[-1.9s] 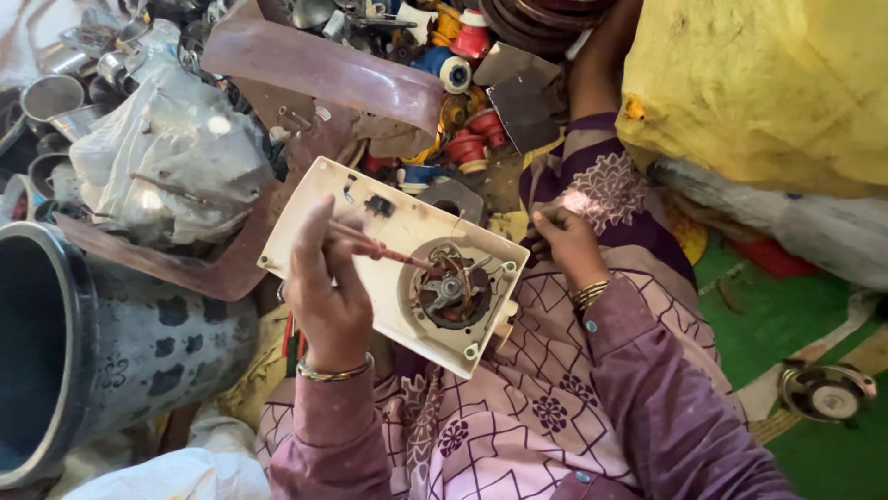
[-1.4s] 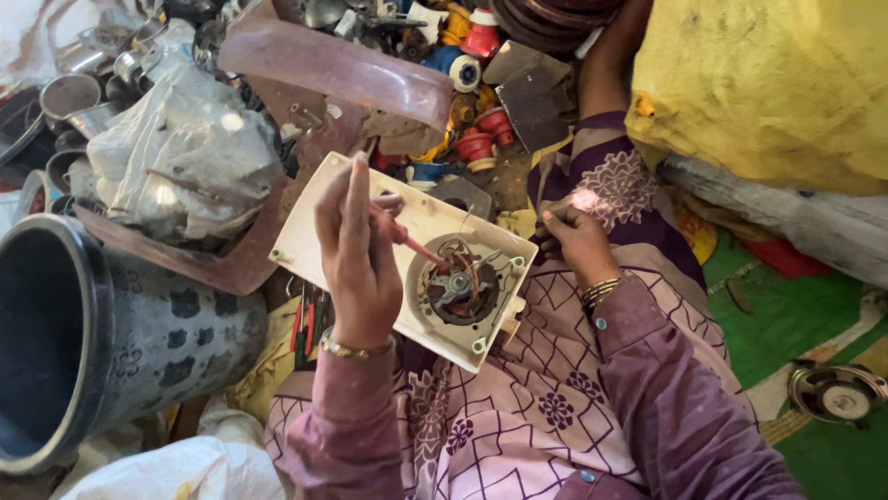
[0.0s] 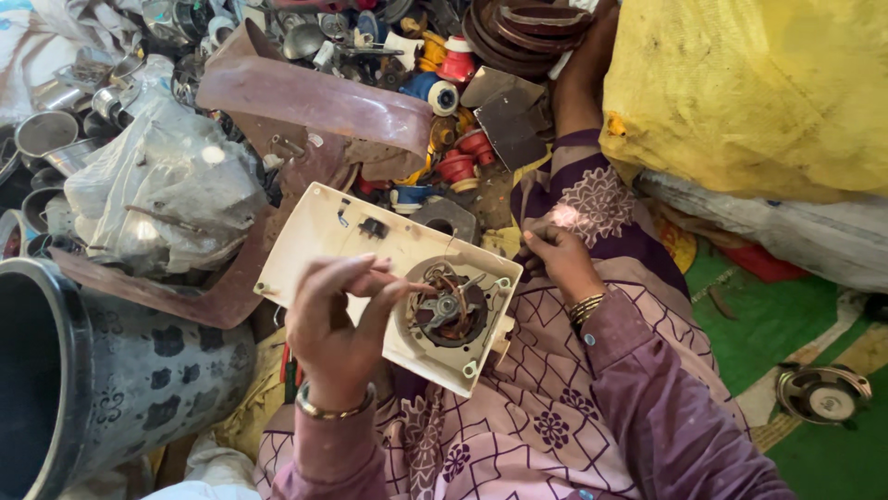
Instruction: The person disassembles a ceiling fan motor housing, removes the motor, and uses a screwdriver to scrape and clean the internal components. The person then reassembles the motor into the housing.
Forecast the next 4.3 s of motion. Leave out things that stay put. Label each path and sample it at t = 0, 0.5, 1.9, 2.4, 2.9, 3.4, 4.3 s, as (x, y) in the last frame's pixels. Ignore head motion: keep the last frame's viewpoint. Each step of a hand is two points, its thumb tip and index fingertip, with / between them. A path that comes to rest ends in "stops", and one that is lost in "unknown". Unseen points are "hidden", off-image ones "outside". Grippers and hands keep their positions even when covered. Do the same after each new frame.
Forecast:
long red-handled screwdriver: (386, 281) (370, 310) (569, 261) (569, 261) (569, 260) (565, 265) (568, 254)
left hand: (396, 281)/(368, 256) (417, 266)/(393, 247) (434, 295)/(434, 289) (441, 299)/(436, 296) (418, 313)/(432, 305) (400, 326)/(412, 316) (406, 336)/(418, 320)
right hand: (530, 237)/(524, 244) (555, 213)/(544, 200) (554, 228)/(552, 232) stops

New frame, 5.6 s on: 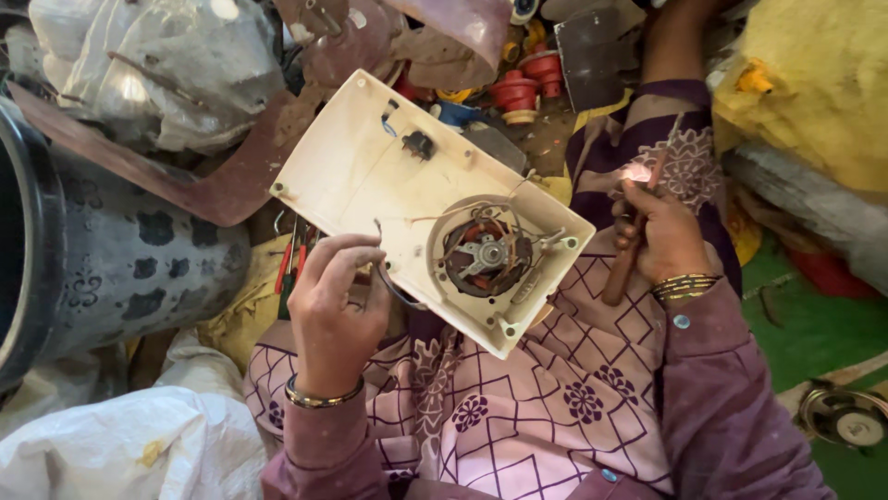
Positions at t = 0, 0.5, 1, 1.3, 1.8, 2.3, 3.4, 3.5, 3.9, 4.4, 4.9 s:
cream plastic motor housing: (427, 211) (427, 211) (427, 211) (427, 211) (427, 211) (427, 211) (431, 207) (427, 206) (406, 197) (421, 189) (427, 195)
electric motor with copper windings: (487, 254) (487, 254) (487, 254) (487, 254) (487, 254) (487, 254) (504, 246) (502, 241) (480, 238) (503, 230) (512, 236)
long red-handled screwdriver: (640, 215) (641, 215) (642, 210) (642, 210) (642, 212) (644, 213) (635, 223) (636, 224) (681, 258) (759, 249) (696, 242)
left hand: (382, 266)/(380, 253) (419, 281)/(440, 272) (454, 269)/(454, 277) (454, 267)/(454, 276) (455, 267)/(455, 274) (460, 273)/(461, 272) (486, 260)/(493, 257) (482, 264)/(495, 247) (456, 283)/(458, 268) (480, 303)/(475, 309) (488, 308)/(483, 310)
right hand: (630, 184)/(626, 191) (631, 183)/(628, 189) (632, 180)/(628, 187) (631, 179)/(629, 186) (631, 180)/(628, 185) (634, 182)/(630, 188) (640, 195)/(625, 194) (642, 196)/(629, 189) (706, 308)/(678, 273) (869, 319)/(825, 266) (785, 285)/(740, 241)

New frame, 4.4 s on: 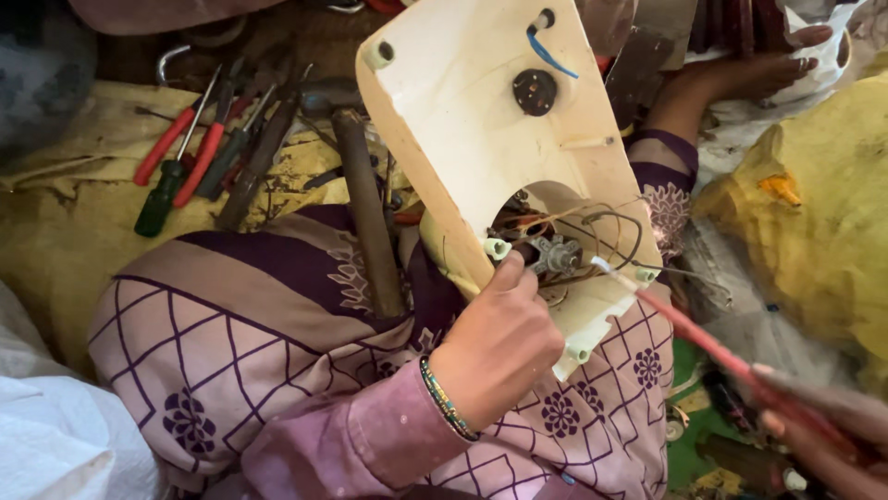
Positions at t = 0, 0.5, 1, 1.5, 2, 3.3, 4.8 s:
long red-handled screwdriver: (715, 350) (726, 348) (733, 344) (737, 339) (741, 336) (718, 292) (747, 289)
left hand: (539, 344)/(521, 344) (542, 350)/(525, 346) (544, 348)/(528, 347) (543, 347)/(529, 349) stops
right hand: (776, 433)/(761, 385) (796, 419)/(779, 372) (809, 413)/(789, 366) (815, 405)/(791, 359) (826, 403)/(797, 356) (818, 341)/(753, 283) (836, 327)/(795, 289)

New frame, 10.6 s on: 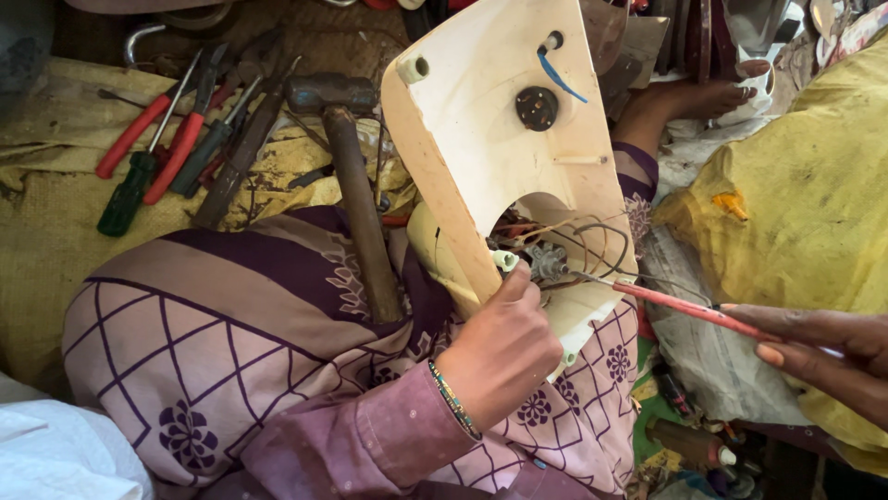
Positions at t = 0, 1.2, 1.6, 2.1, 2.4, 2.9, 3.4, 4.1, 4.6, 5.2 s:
cream plastic motor housing: (513, 181) (508, 184) (509, 183) (517, 185) (517, 192) (523, 212) (502, 218) (553, 194) (402, 137) hidden
electric motor with copper windings: (542, 258) (539, 263) (539, 262) (543, 267) (569, 281) (579, 336) stops
long red-handled screwdriver: (694, 310) (680, 305) (681, 302) (681, 314) (777, 381) hidden hidden hidden hidden hidden
left hand: (534, 350)/(514, 357) (539, 354)/(523, 357) (540, 354)/(522, 356) (535, 357)/(519, 360) (588, 388)/(568, 364) (372, 159)/(347, 78) (440, 146)/(451, 103) unknown
right hand: (766, 350)/(731, 316) (759, 354)/(719, 302) (774, 342)/(717, 295) (773, 361)/(708, 310) (718, 417)/(710, 427) (680, 403)/(680, 355) (560, 295)/(512, 283) (619, 328)/(584, 294) (619, 307)/(578, 291) (626, 273)/(581, 266)

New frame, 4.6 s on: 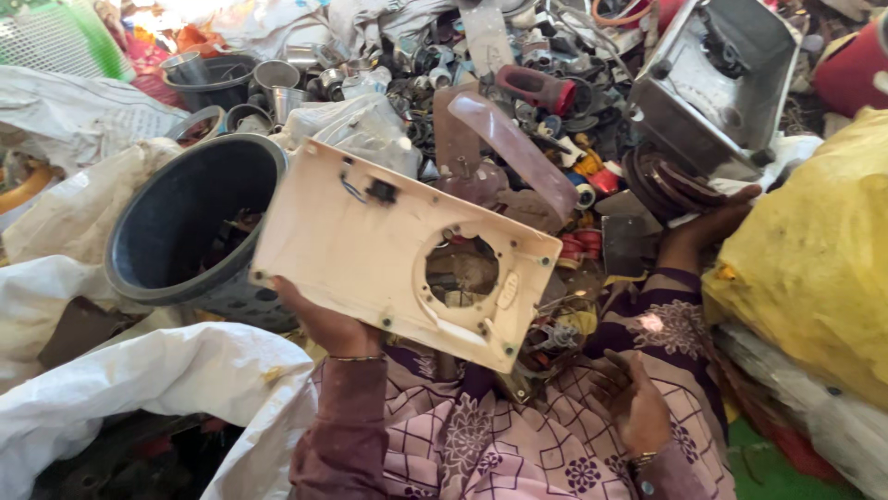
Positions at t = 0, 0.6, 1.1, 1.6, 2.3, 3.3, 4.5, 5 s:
cream plastic motor housing: (405, 257) (19, 221) outside (226, 225) stops
left hand: (276, 283)/(302, 236) outside outside (225, 240)/(206, 238) (506, 335)/(492, 310) (517, 304)/(522, 311) (447, 311)/(444, 313) (449, 293)/(434, 284)
right hand: (639, 356)/(607, 357) (643, 335)/(615, 346) (619, 332)/(594, 341) (628, 367)/(607, 372) (618, 370)/(600, 375) (611, 372)/(593, 379) (601, 380)/(596, 381) (491, 306)/(521, 265)

